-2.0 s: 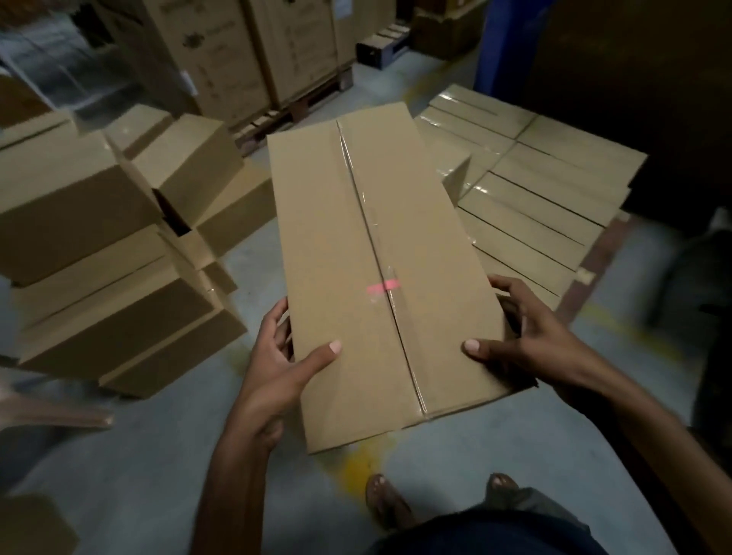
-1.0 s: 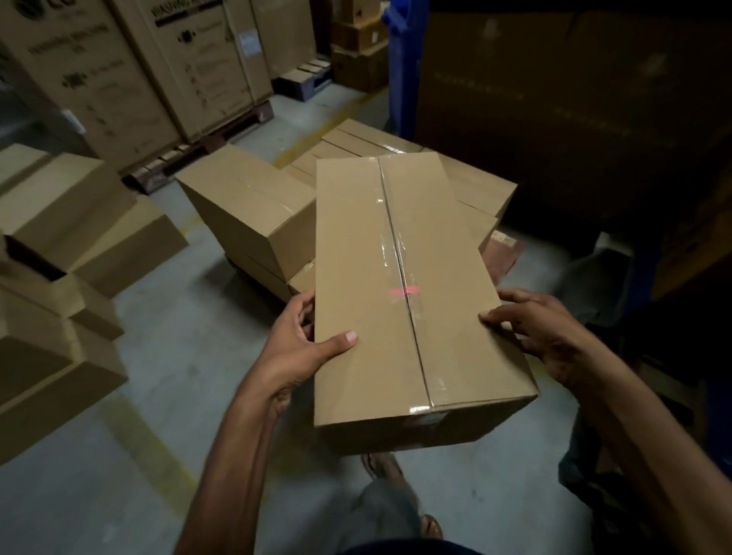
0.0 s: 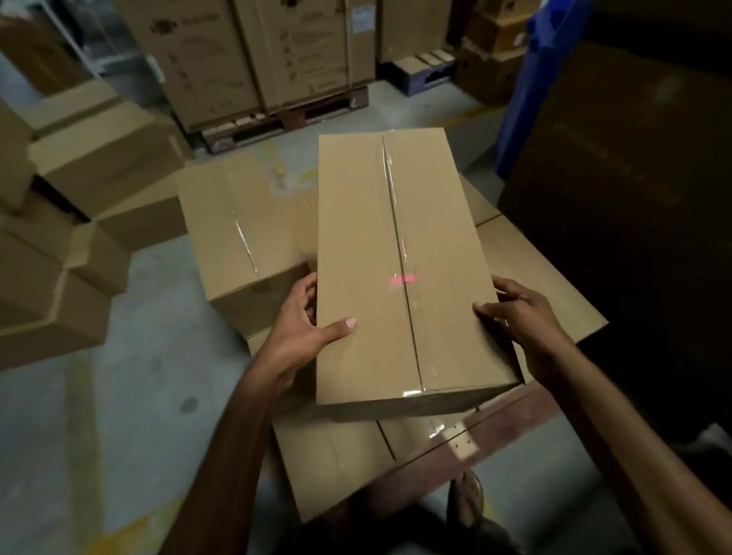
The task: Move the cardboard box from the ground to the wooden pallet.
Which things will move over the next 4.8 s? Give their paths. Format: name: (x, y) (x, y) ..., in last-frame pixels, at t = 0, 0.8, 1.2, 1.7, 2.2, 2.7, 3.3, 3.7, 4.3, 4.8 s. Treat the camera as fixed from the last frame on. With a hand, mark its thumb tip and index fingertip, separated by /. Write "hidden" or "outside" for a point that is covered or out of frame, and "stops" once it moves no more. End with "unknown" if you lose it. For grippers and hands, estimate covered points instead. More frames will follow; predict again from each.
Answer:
cardboard box with pink sticker: (406, 275) (354, 219) (335, 209) (325, 209) (325, 213) (325, 211) (327, 209) (326, 212) (333, 196) (333, 196)
left hand: (361, 324)/(325, 273) (347, 234)/(328, 211) (327, 221)/(305, 204) (316, 214)/(299, 201) (322, 245)/(301, 220) (316, 262)/(307, 233) (318, 259)/(308, 234) (316, 266)/(307, 234) (337, 285)/(322, 266) outside/(202, 542)
right hand: (484, 303)/(481, 271) (421, 212)/(413, 197) (392, 195)/(385, 182) (377, 193)/(370, 180) (359, 211)/(359, 196) (364, 211)/(364, 199) (364, 210)/(364, 199) (364, 217)/(364, 210) (381, 279)/(375, 262) (299, 529)/(297, 504)

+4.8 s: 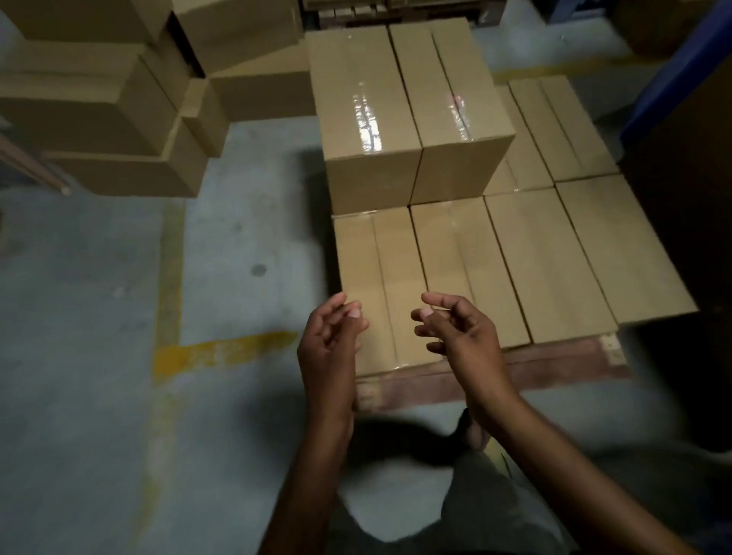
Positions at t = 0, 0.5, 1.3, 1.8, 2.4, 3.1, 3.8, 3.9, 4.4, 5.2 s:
plain taped cardboard box: (91, 18) (91, 18) (91, 18) (91, 18) (91, 18) (102, 21) (97, 39) (92, 43) (98, 55) (117, 82)
left hand: (348, 317)/(339, 301) (98, 349)/(68, 325) outside outside outside outside outside outside outside outside
right hand: (415, 320)/(414, 305) (151, 362)/(159, 342) outside outside outside outside outside outside outside outside/(37, 6)

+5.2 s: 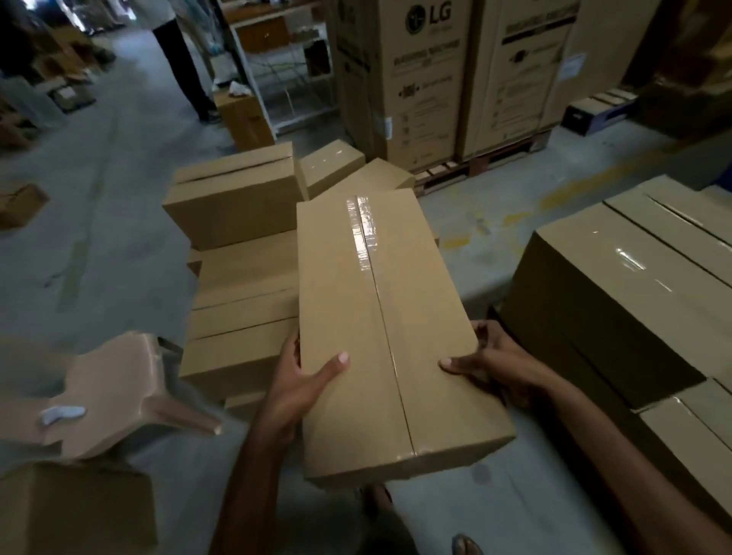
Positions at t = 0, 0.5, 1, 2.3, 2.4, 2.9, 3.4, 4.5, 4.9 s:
plain taped cardboard box: (387, 338) (570, 543) outside outside outside outside outside outside outside
left hand: (355, 366)/(315, 332) outside/(489, 515) outside outside outside outside outside outside outside
right hand: (449, 378)/(466, 337) outside unknown

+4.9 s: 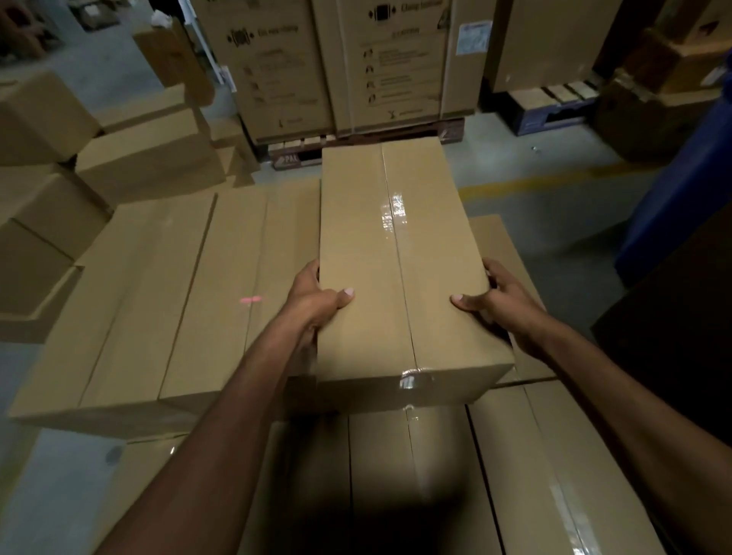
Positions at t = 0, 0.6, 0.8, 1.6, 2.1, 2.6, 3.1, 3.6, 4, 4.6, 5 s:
left hand: (352, 295)/(334, 272) (353, 303)/(323, 291) (353, 307)/(321, 281) (341, 390)/(332, 312) (336, 386)/(335, 313) (330, 393)/(335, 317) (331, 387)/(332, 314) (242, 495)/(234, 432) outside unknown
right hand: (457, 301)/(466, 265) (444, 312)/(453, 277) (440, 310)/(447, 272) (434, 305)/(454, 265) (432, 302)/(455, 265) (438, 309)/(459, 268) (431, 317)/(454, 285) (363, 504)/(384, 434) outside unknown

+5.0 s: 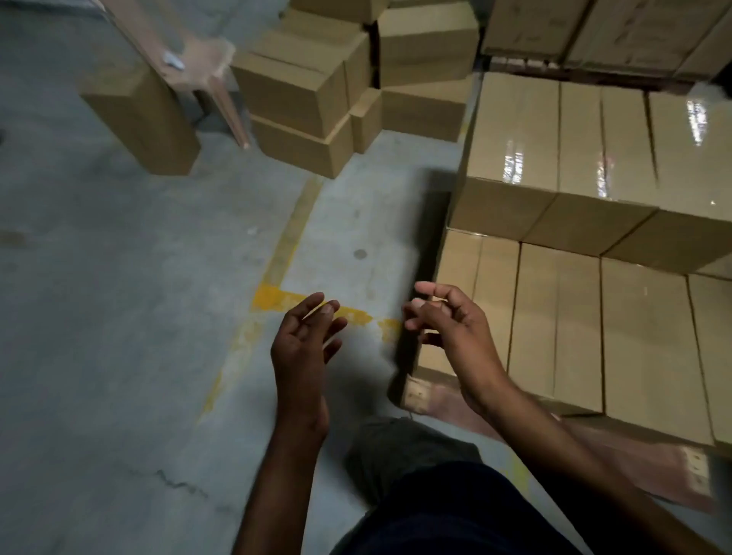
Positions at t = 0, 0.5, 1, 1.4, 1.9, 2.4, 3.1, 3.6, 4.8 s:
plain taped cardboard box: (289, 87) (289, 87) (289, 87) (289, 87) (289, 87) (296, 106) (288, 119) (293, 110) (339, 151)
left hand: (331, 311)/(327, 297) (232, 149)/(230, 146) (223, 46)/(220, 39) outside (273, 22)/(267, 19) (287, 73)/(286, 72) (281, 85)/(270, 100) (243, 27)/(240, 33) (204, 67)/(219, 27)
right hand: (420, 305)/(417, 288) (307, 145)/(308, 141) (262, 40)/(265, 37) outside (292, 10)/(299, 12) (306, 56)/(313, 53) (293, 54)/(303, 51) (281, 7)/(294, 11) (246, 96)/(302, 81)

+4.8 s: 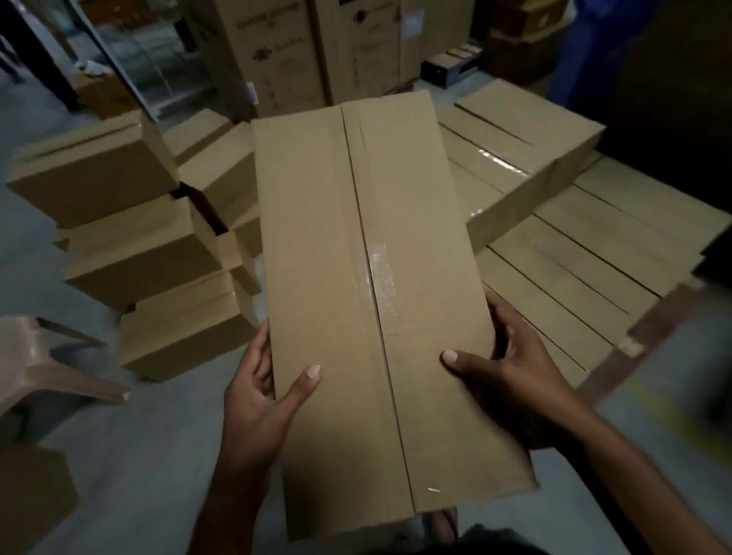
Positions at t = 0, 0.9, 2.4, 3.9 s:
plain taped cardboard box: (377, 309) outside outside (717, 58)
left hand: (321, 375)/(272, 314) outside outside outside/(713, 35)
right hand: (443, 356)/(467, 284) outside outside outside

